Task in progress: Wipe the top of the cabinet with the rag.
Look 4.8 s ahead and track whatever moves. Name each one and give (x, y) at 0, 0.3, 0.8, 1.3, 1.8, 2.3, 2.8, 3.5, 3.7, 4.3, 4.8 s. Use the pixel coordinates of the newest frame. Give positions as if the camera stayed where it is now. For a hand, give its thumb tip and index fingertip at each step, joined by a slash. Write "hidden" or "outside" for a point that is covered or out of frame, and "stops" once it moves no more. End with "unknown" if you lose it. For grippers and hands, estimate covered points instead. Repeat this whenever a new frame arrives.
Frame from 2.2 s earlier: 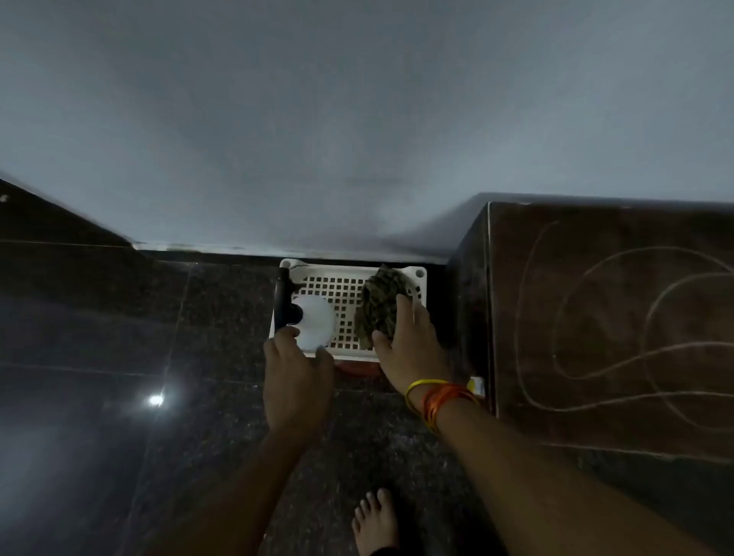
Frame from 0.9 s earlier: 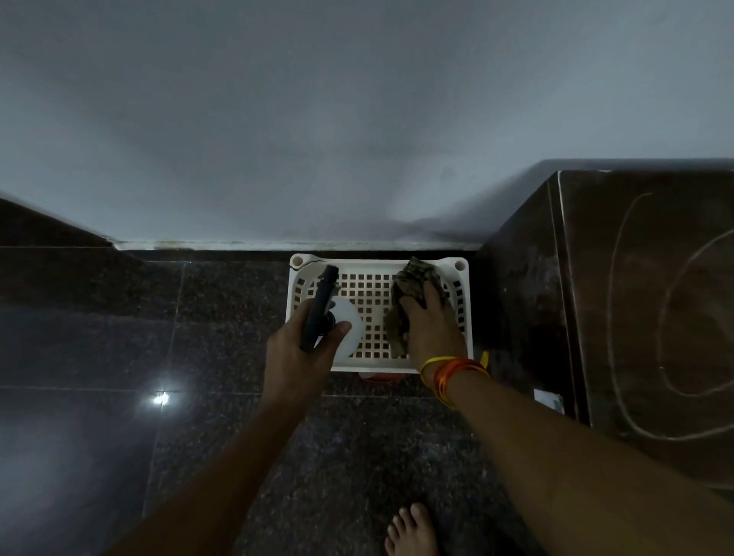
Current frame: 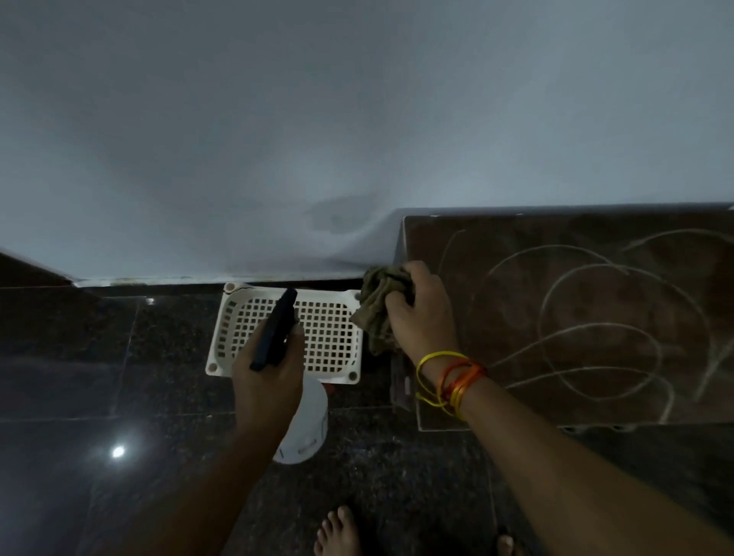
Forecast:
white spray bottle with black trigger: (303, 415) (404, 438) (515, 479) (525, 514) (617, 550) outside outside outside outside outside (504, 549)
olive patterned rag: (381, 304) (513, 311) (639, 337) (682, 362) outside outside outside outside outside outside (702, 353)
left hand: (297, 330)/(297, 319) (406, 338)/(407, 336) (528, 358)/(538, 377) (553, 374)/(559, 402) (674, 417)/(672, 457) outside outside outside outside (592, 468)/(588, 498) (549, 405)/(555, 440)
right hand: (393, 294)/(391, 277) (539, 308)/(517, 275) (637, 340)/(638, 318) (685, 369)/(688, 334) outside outside outside outside outside outside (708, 361)/(711, 323)

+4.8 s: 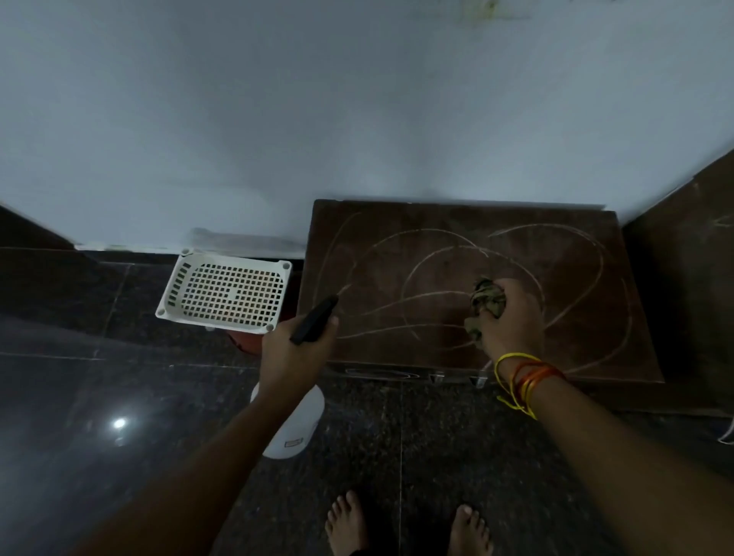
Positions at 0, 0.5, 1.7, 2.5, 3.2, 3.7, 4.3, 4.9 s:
white spray bottle with black trigger: (297, 420) (271, 391) (272, 346) (259, 331) (265, 308) (271, 308) (284, 327) (317, 367)
olive patterned rag: (485, 305) (383, 293) (318, 278) (320, 256) (324, 206) (340, 211) (358, 261) (380, 307)
left hand: (335, 320)/(329, 340) (288, 291)/(288, 311) (283, 263)/(287, 279) (281, 245)/(282, 266) (285, 226)/(285, 247) (289, 226)/(289, 243) (305, 237)/(304, 257) (340, 269)/(341, 288)
right hand: (486, 310)/(495, 283) (383, 299)/(392, 271) (311, 317)/(316, 284) (318, 280)/(324, 257) (319, 228)/(324, 211) (339, 233)/(344, 210) (359, 288)/(362, 262) (372, 343)/(382, 309)

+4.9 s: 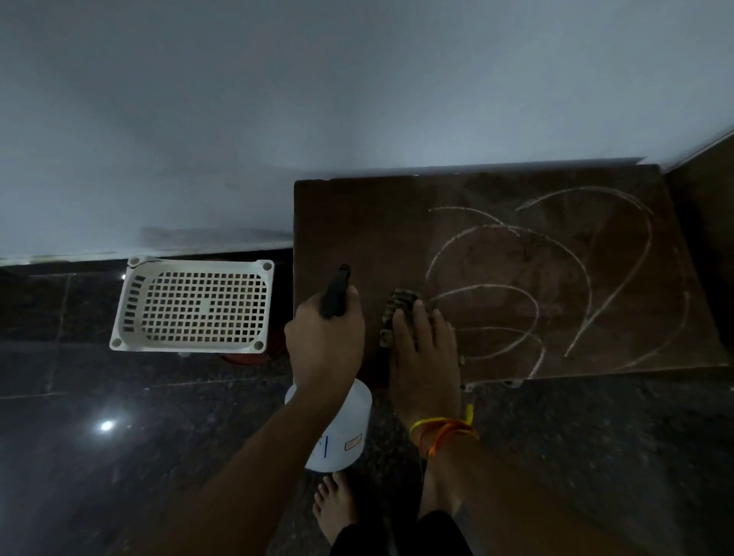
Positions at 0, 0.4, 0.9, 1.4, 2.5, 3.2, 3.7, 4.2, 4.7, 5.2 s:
white spray bottle with black trigger: (342, 426) (373, 425) (387, 432) (393, 427) (404, 379) (396, 339) (402, 331) (405, 337) (431, 360) (443, 403)
olive patterned rag: (398, 314) (417, 311) (432, 298) (443, 297) (439, 286) (432, 190) (443, 181) (426, 185) (459, 232) (473, 313)
left hand: (351, 283)/(357, 312) (377, 281)/(384, 306) (383, 292)/(389, 315) (389, 289)/(397, 313) (392, 252)/(399, 272) (387, 217)/(393, 237) (395, 217)/(400, 234) (399, 220)/(402, 236) (419, 239)/(423, 254) (434, 266)/(439, 282)
right hand: (392, 359)/(400, 317) (428, 349)/(424, 311) (435, 332)/(438, 297) (448, 337)/(451, 295) (440, 323)/(441, 286) (434, 218)/(435, 188) (444, 210)/(446, 182) (434, 214)/(430, 185) (466, 263)/(463, 237) (485, 349)/(477, 313)

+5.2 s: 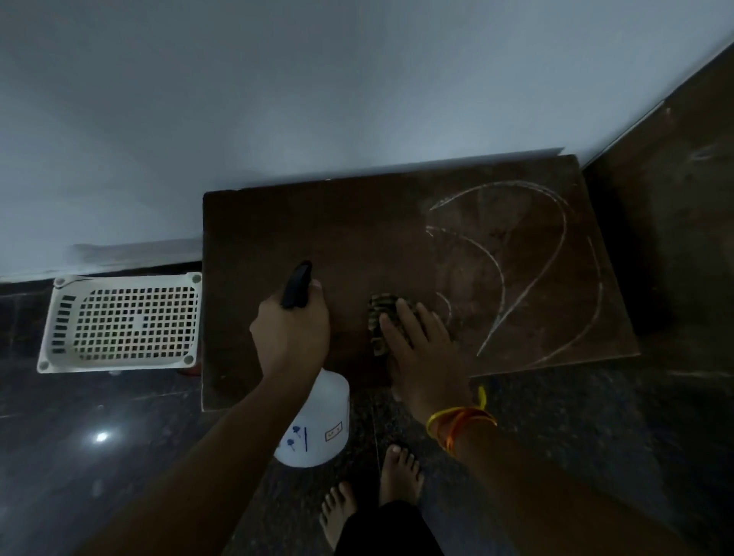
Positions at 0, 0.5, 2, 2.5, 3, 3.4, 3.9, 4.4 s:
white spray bottle with black trigger: (318, 418) (336, 474) (411, 377) (407, 350) (411, 335) (428, 333) (447, 367) (453, 412)
olive patterned rag: (384, 318) (405, 334) (436, 255) (428, 220) (448, 171) (452, 188) (470, 274) (471, 313)
left hand: (315, 277)/(315, 295) (337, 315)/(339, 341) (398, 239)/(403, 259) (392, 220)/(398, 239) (396, 211)/(402, 224) (412, 211)/(419, 224) (432, 233)/(438, 245) (443, 270)/(452, 292)
right hand: (394, 354)/(390, 318) (414, 376)/(411, 334) (437, 298)/(441, 259) (428, 255)/(432, 221) (448, 197)/(449, 168) (459, 217)/(454, 194) (477, 308)/(474, 278) (479, 347)/(472, 312)

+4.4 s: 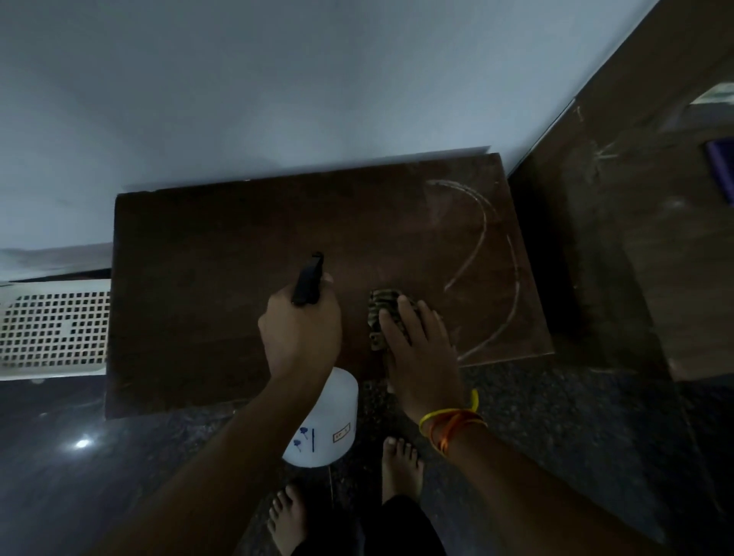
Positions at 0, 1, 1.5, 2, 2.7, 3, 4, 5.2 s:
white spray bottle with black trigger: (326, 417) (367, 448) (395, 436) (416, 430) (421, 391) (420, 367) (379, 343) (380, 415)
olive patterned rag: (384, 314) (444, 319) (489, 307) (506, 297) (495, 224) (491, 210) (445, 168) (465, 280)
left hand: (327, 272)/(333, 294) (370, 301)/(376, 328) (395, 291)/(398, 316) (416, 286)/(425, 314) (416, 263)/(421, 279) (414, 244)/(414, 257) (370, 221)/(375, 238) (384, 267)/(390, 296)
right hand: (389, 349)/(388, 313) (448, 360)/(448, 320) (489, 349)/(493, 308) (505, 339)/(509, 300) (491, 254)/(496, 222) (488, 238)/(493, 207) (446, 195)/(446, 163) (462, 317)/(465, 286)

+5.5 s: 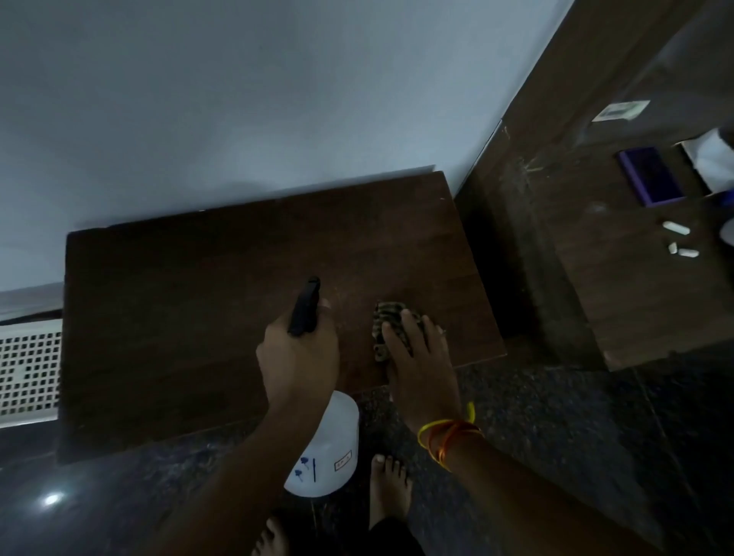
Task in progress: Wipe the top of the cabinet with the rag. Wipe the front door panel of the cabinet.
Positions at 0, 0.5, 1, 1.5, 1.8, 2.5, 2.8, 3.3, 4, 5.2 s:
white spray bottle with black trigger: (327, 445) (325, 461) (345, 431) (347, 382) (341, 369) (229, 467) (158, 552) outside outside outside
olive patterned rag: (389, 326) (420, 301) (437, 267) (429, 209) (423, 190) (306, 284) (259, 329) (183, 369) (63, 402) (282, 381)
left hand: (326, 298)/(332, 324) (325, 313)/(332, 338) (344, 288)/(349, 311) (340, 260)/(345, 278) (333, 252)/(337, 265) (231, 311)/(229, 333) (165, 377)/(170, 410) (74, 463)/(77, 501) outside (136, 492)/(147, 526)
right hand: (391, 371)/(390, 328) (428, 337)/(423, 304) (441, 297)/(440, 261) (431, 234)/(431, 204) (423, 215)/(425, 185) (309, 323)/(308, 287) (263, 361)/(259, 325) (189, 399)/(181, 362) (75, 430)/(71, 398) (300, 414)/(282, 377)

